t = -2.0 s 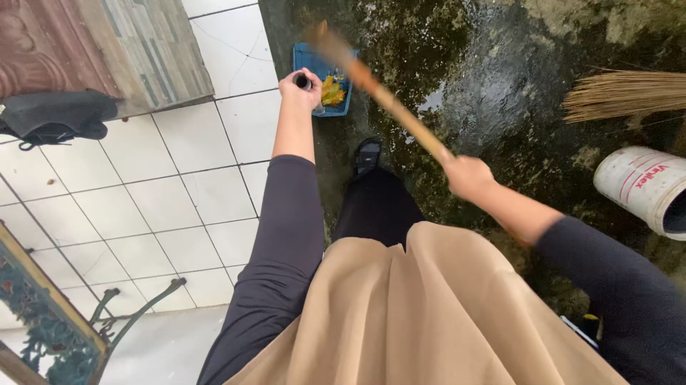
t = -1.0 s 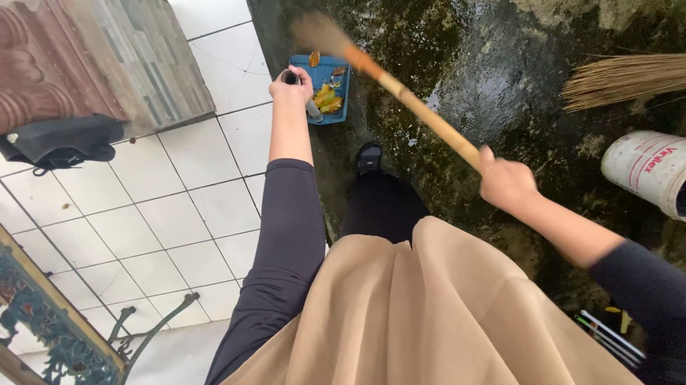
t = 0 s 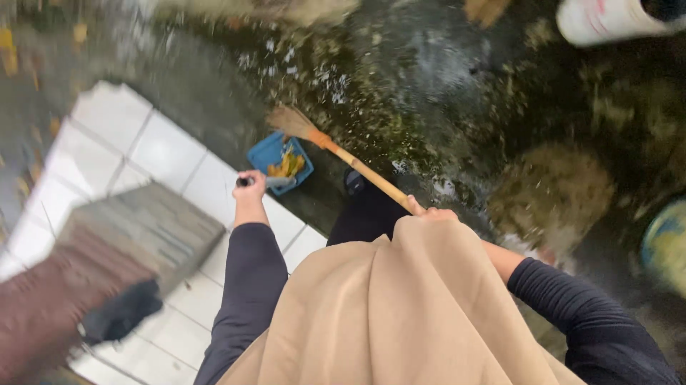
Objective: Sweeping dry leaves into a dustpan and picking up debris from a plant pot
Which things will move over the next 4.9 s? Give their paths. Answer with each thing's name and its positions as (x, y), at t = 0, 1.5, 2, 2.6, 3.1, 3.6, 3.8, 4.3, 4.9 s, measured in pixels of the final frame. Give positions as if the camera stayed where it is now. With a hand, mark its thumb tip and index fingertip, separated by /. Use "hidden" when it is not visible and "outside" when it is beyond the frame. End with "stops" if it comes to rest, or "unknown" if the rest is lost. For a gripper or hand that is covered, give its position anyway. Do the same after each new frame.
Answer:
short broom with wooden handle: (364, 171) (539, 306) (575, 281) (662, 276) outside outside outside outside outside
blue long-handled dustpan: (280, 163) (515, 145) (566, 155) outside outside outside outside outside outside
left hand: (244, 174)/(243, 174) (476, 126)/(467, 130) (561, 133)/(556, 132) outside outside outside outside outside outside
right hand: (437, 234)/(419, 211) (515, 344)/(530, 328) (527, 330)/(544, 320) (619, 318)/(625, 308) outside outside outside outside outside

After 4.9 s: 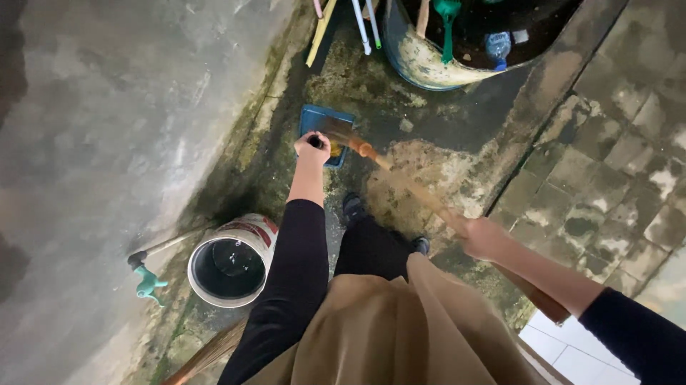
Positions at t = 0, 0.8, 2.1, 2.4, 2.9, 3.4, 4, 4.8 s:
short broom with wooden handle: (434, 204) (446, 229) (565, 286) (588, 230) (680, 154) outside (591, 42) (534, 55)
blue long-handled dustpan: (327, 134) (332, 152) (415, 224) (448, 184) (488, 139) (489, 133) (476, 123) (453, 121)
left hand: (314, 131)/(310, 133) (314, 162)/(310, 167) (393, 240)/(388, 245) (421, 189)/(416, 194) (455, 150)/(450, 154) (464, 150)/(462, 154) (456, 155)/(453, 158) (441, 153)/(440, 156)
right hand: (464, 239)/(452, 212) (471, 282)/(466, 267) (592, 329)/(581, 319) (609, 254)/(600, 232) outside outside (619, 57)/(625, 49) (542, 34)/(549, 21)

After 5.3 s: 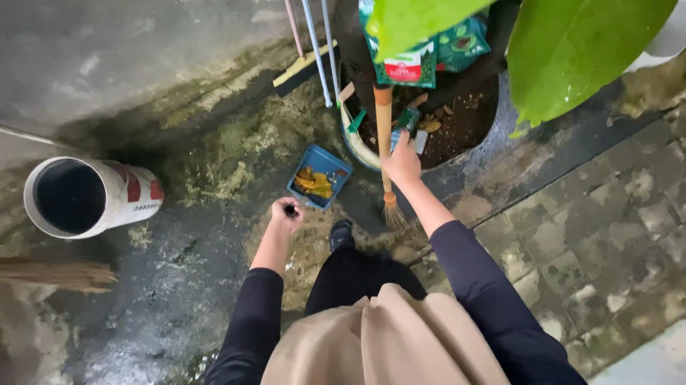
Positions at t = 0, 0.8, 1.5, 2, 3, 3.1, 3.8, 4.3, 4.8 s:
blue long-handled dustpan: (319, 176) (349, 223) (399, 286) (424, 308) (493, 268) (495, 269) (506, 241) (468, 192) (449, 184)
left hand: (295, 200)/(291, 201) (330, 246)/(328, 247) (378, 309)/(372, 311) (408, 334)/(405, 337) (487, 296)/(482, 298) (497, 303)/(492, 305) (505, 307)/(505, 311) (478, 246)/(479, 248) (471, 248)/(474, 248)
right hand: (379, 152)/(401, 132) (522, 245)/(527, 233) (496, 291)/(496, 273) (537, 274)/(537, 256) (591, 264)/(584, 249) (587, 260)/(582, 246) (540, 223)/(532, 210) (515, 161)/(506, 155) (438, 131)/(431, 123)

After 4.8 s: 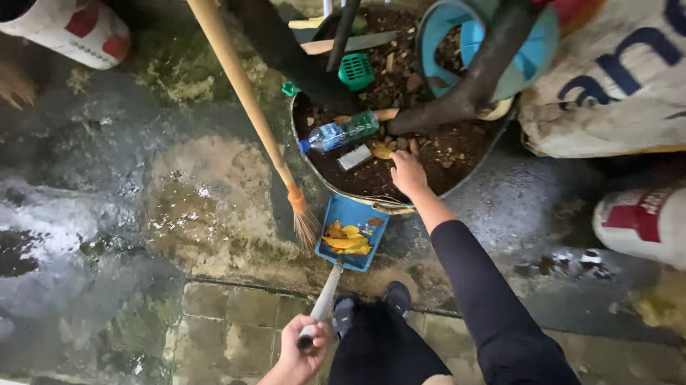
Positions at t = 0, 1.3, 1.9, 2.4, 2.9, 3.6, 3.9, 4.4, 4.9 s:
blue long-handled dustpan: (352, 231) (344, 248) (346, 236) (344, 234) (350, 237) (354, 227) stops
yellow-brown dry leaf: (382, 151) (370, 231) (340, 229) (340, 229) hidden hidden hidden hidden hidden
long tan dry leaf: (386, 114) (386, 114) (386, 114) (384, 120) (364, 203) (304, 185) stops
left hand: (312, 322)/(316, 325) (322, 325)/(322, 330) (325, 340)/(332, 345) (322, 336)/(327, 341) (322, 332)/(327, 336) (322, 339)/(329, 343) stops
right hand: (391, 167)/(390, 154) (362, 242)/(374, 222) (389, 124)/(394, 110) (395, 125)/(394, 125) (378, 208)/(379, 209) (414, 156)/(421, 142) (419, 159)/(418, 145) (409, 156)/(417, 154) (412, 158)/(413, 146)

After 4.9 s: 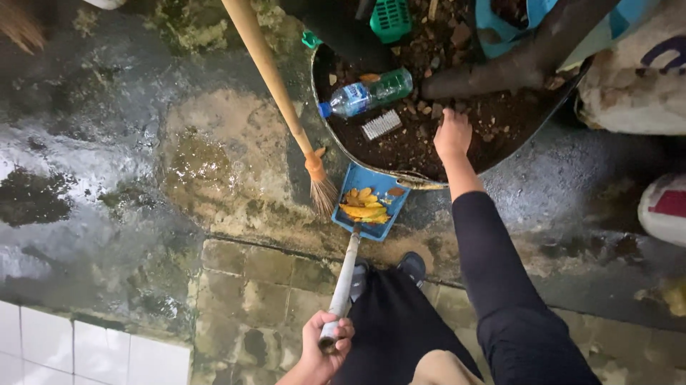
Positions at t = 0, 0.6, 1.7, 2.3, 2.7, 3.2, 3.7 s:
left hand: (333, 319)/(338, 323) (333, 318)/(338, 322) (334, 312)/(341, 318) (334, 308)/(342, 315) (334, 309)/(341, 315) (335, 307)/(342, 314) (333, 305)/(339, 309)
right hand: (442, 126)/(445, 111) (438, 135)/(447, 129) (464, 117)/(474, 109) (453, 95)/(461, 93) (476, 97)/(468, 99) (464, 100)/(472, 97) (385, 204)/(381, 203)

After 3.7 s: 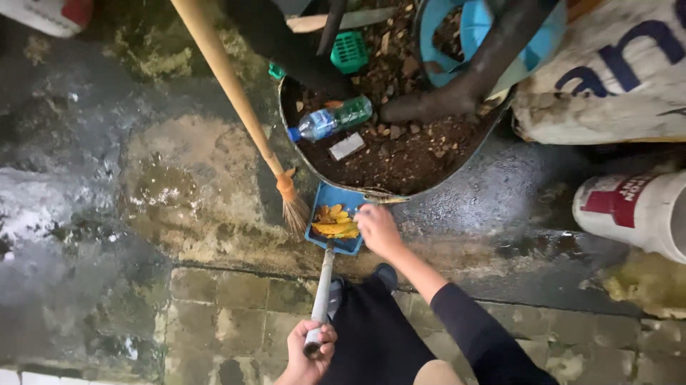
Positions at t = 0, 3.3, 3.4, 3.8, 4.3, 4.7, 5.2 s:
plastic bottle with blue cap: (331, 120) (331, 120) (331, 120) (344, 112) (362, 94) (364, 44) (363, 46)
right hand: (360, 224)/(355, 223) (331, 221)/(326, 211) (336, 227)/(335, 216) (330, 133)/(308, 107) (347, 100)/(359, 82) (349, 50)/(369, 15) (350, 65)/(379, 16)

